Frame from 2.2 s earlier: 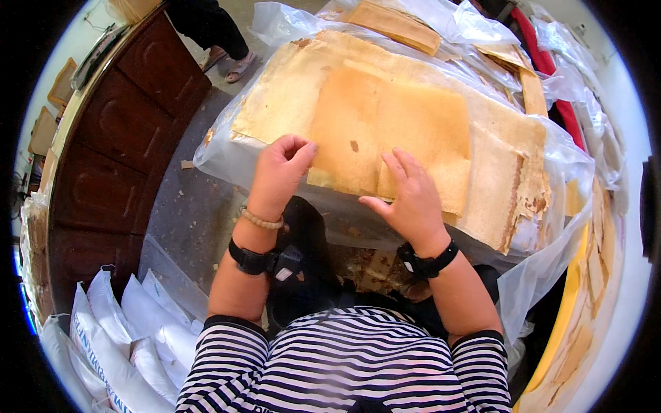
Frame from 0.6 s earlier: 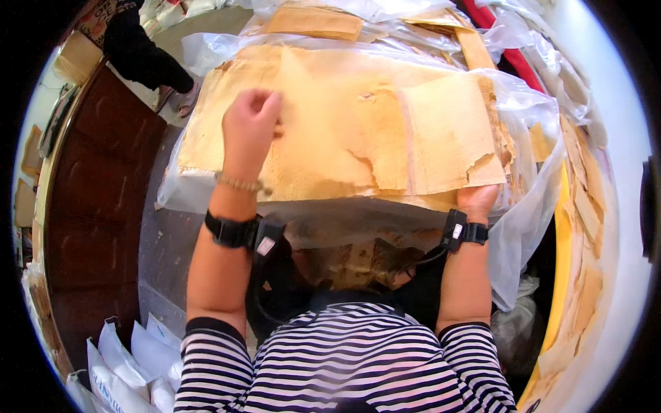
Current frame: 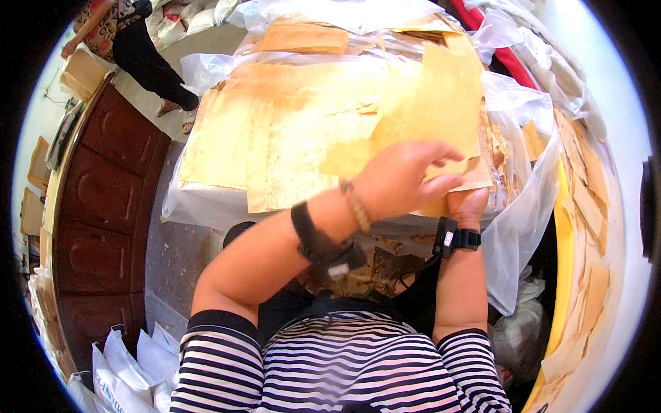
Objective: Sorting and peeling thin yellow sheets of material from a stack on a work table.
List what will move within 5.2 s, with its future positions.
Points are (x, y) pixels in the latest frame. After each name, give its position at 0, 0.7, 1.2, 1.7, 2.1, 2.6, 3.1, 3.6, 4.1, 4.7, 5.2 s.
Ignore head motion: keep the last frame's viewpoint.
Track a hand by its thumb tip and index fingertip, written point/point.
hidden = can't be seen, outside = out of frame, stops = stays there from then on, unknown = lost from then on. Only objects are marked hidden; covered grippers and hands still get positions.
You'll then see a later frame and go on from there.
large yellow sheet with a torn edge: (367, 145) (415, 144) (413, 148) (417, 144) (410, 140) (380, 148) (389, 158) (389, 158) (389, 158) (389, 158) (428, 153)
ragged yellow sheet fragment: (429, 103) (341, 105) (340, 106) (336, 108) (338, 116) (455, 91) (442, 143) (476, 152) (591, 183) (576, 217) (576, 217)
left hand: (455, 176)/(455, 154) (359, 178)/(349, 132) (381, 162)/(349, 113) (364, 154)/(337, 113) (332, 117)/(326, 122) (467, 147)/(463, 123) (356, 185)/(354, 156) (365, 182)/(373, 170) (374, 191)/(381, 178) (363, 195)/(374, 182) (359, 195)/(373, 183)
right hand: (486, 163)/(474, 144) (500, 163)/(487, 146) (497, 165)/(486, 152) (494, 165)/(485, 153) (494, 166)/(483, 153) (506, 182)/(503, 177) (503, 181)/(486, 183) (524, 163)/(516, 167) (613, 217)/(613, 214) (473, 200)/(461, 194) (463, 160)/(453, 162)

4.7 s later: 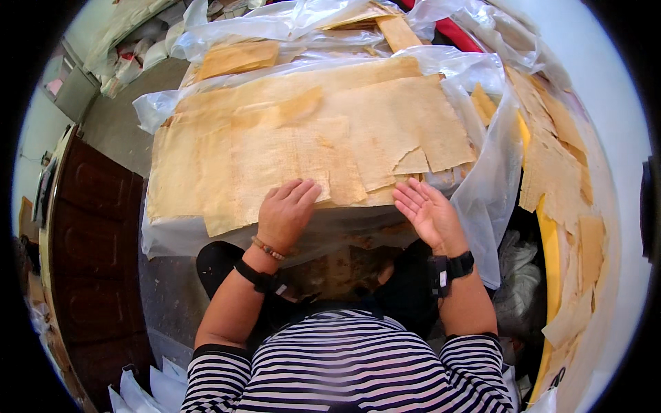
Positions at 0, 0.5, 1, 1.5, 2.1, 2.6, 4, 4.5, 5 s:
large yellow sheet with a torn edge: (362, 145) (360, 145) (346, 136) (328, 142) (342, 150) (312, 126) (253, 170) (260, 171) (264, 174)
left hand: (310, 199)/(317, 184) (306, 200)/(316, 186) (304, 198)/(314, 182) (283, 103)/(277, 92) (287, 125)/(283, 107) (265, 167)/(245, 150) (191, 185)/(200, 185) (209, 203)/(199, 206) (205, 215)/(211, 216)
right hand: (425, 180)/(412, 176) (407, 142)/(398, 146) (374, 124)/(381, 107) (373, 127)/(373, 113) (425, 120)/(412, 114) (347, 99)/(352, 86) (252, 183)/(240, 167) (299, 160)/(298, 137) (289, 213)/(272, 174)

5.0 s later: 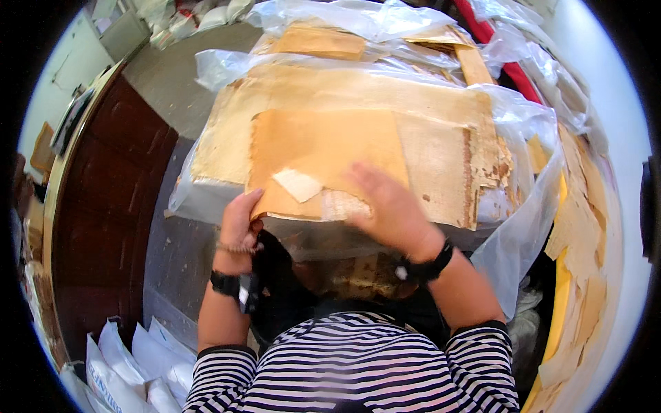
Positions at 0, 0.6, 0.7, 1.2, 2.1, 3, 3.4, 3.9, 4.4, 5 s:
large yellow sheet with a torn edge: (328, 163) (383, 177) (380, 177) (376, 165) (380, 179) (375, 175) (388, 152) (318, 44) stops
left hand: (259, 187)/(264, 190) (312, 217)/(340, 204) (307, 200)/(337, 190) (341, 173)/(326, 156) (332, 188)/(333, 179) (372, 190)/(375, 157) (345, 142)/(361, 129) (294, 68)/(308, 47) (413, 216)/(428, 188) (418, 205)/(424, 196)
right hand: (356, 209)/(351, 166) (427, 225)/(416, 210) (428, 226)/(419, 208) (421, 168)/(425, 172) (434, 187)/(431, 180) (384, 181)/(398, 151) (428, 166)/(440, 143) (482, 159)/(482, 145) (526, 181)/(513, 168) (527, 192)/(514, 182)

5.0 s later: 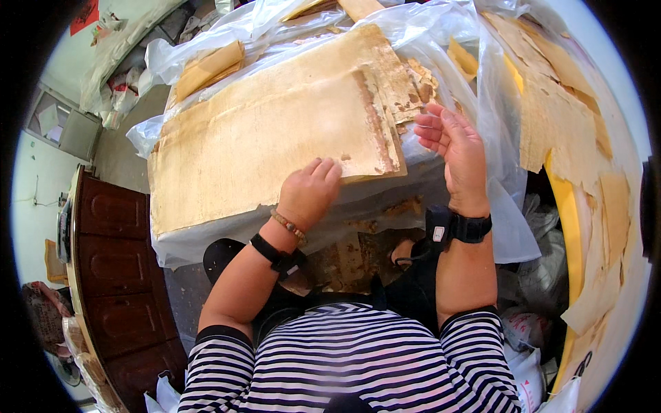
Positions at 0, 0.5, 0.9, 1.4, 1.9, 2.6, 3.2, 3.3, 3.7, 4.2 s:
large yellow sheet with brown ends: (268, 150) (265, 148) (263, 142) (253, 143) (210, 117) (232, 159) (197, 152) (194, 146) (181, 125) (165, 109)
left hand: (337, 177)/(339, 166) (342, 162)/(338, 154) (334, 150)/(328, 151) (309, 131)/(307, 131) (189, 102)/(198, 102) (301, 196)/(285, 178) (249, 168)/(241, 162) (241, 165)/(230, 156) (215, 159)/(207, 149) (207, 157)/(204, 149)
right hand: (448, 106)/(429, 103) (362, 176)/(356, 174) (357, 183)/(360, 163) (324, 163)/(328, 156) (324, 147)/(333, 124) (281, 128)/(285, 133) (180, 93)/(189, 92) (158, 91)/(169, 93) (118, 88)/(142, 82) (82, 72)/(92, 77)

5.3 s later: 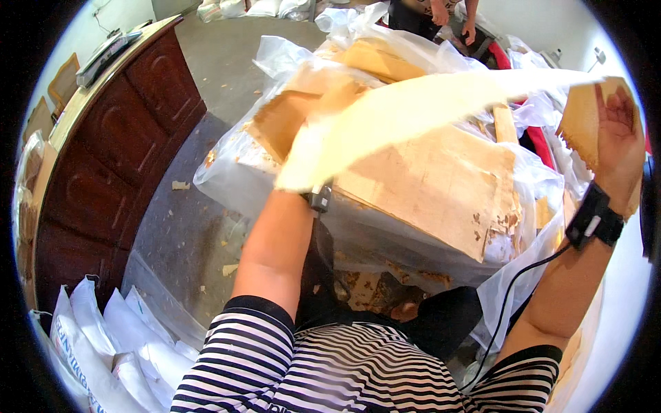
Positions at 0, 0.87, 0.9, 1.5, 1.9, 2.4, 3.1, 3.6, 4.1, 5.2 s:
ragged yellow sheet fragment: (560, 279) (560, 279) (560, 279) (560, 279) (560, 279) (560, 279) (560, 279) (560, 279) (558, 272) (462, 188)
large yellow sheet with brown ends: (413, 106) (448, 238) (451, 239) (424, 188) (436, 188) (445, 191) (429, 189) (375, 167) (377, 180) (408, 170)
left hand: (331, 115)/(336, 106) (355, 227)/(352, 232) (355, 224)/(353, 228) (282, 93)/(273, 80) (379, 219)/(403, 203) (328, 182)/(339, 167) (264, 133)/(279, 155) (264, 137)/(268, 143) (260, 142)/(268, 147) (385, 191)/(393, 181)

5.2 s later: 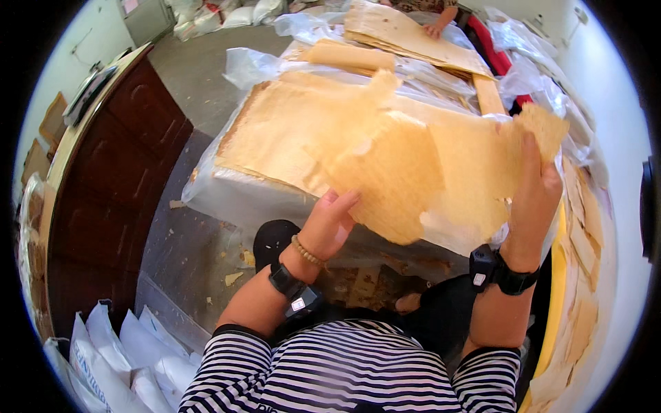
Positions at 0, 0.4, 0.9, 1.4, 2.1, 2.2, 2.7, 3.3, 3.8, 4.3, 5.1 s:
ragged yellow sheet fragment: (423, 170) (358, 131) (333, 155) (347, 149) (347, 149) (347, 149) hidden hidden hidden hidden hidden
large yellow sheet with brown ends: (346, 160) (346, 160) (346, 160) (374, 169) (410, 178) (417, 175) (332, 127) (314, 131) (354, 191) (386, 209) (418, 169)
left hand: (354, 184)/(366, 172) (326, 113)/(325, 111) (292, 114)/(287, 102) (396, 237)/(403, 206) (403, 222)/(412, 201) (381, 199)/(385, 183) (316, 150)/(323, 153) (317, 152)/(322, 151) (288, 190)/(295, 204) (315, 193)/(319, 191) (327, 201)/(354, 193)
right hand: (529, 131)/(519, 131) (431, 169)/(442, 137) (363, 210)/(368, 190) (469, 250)/(458, 252) (459, 255)/(462, 239) (440, 240)/(450, 212) (369, 171)/(372, 146) (368, 147)/(373, 144) (417, 224)/(414, 213) (415, 242)/(413, 230) (446, 223)/(460, 196)

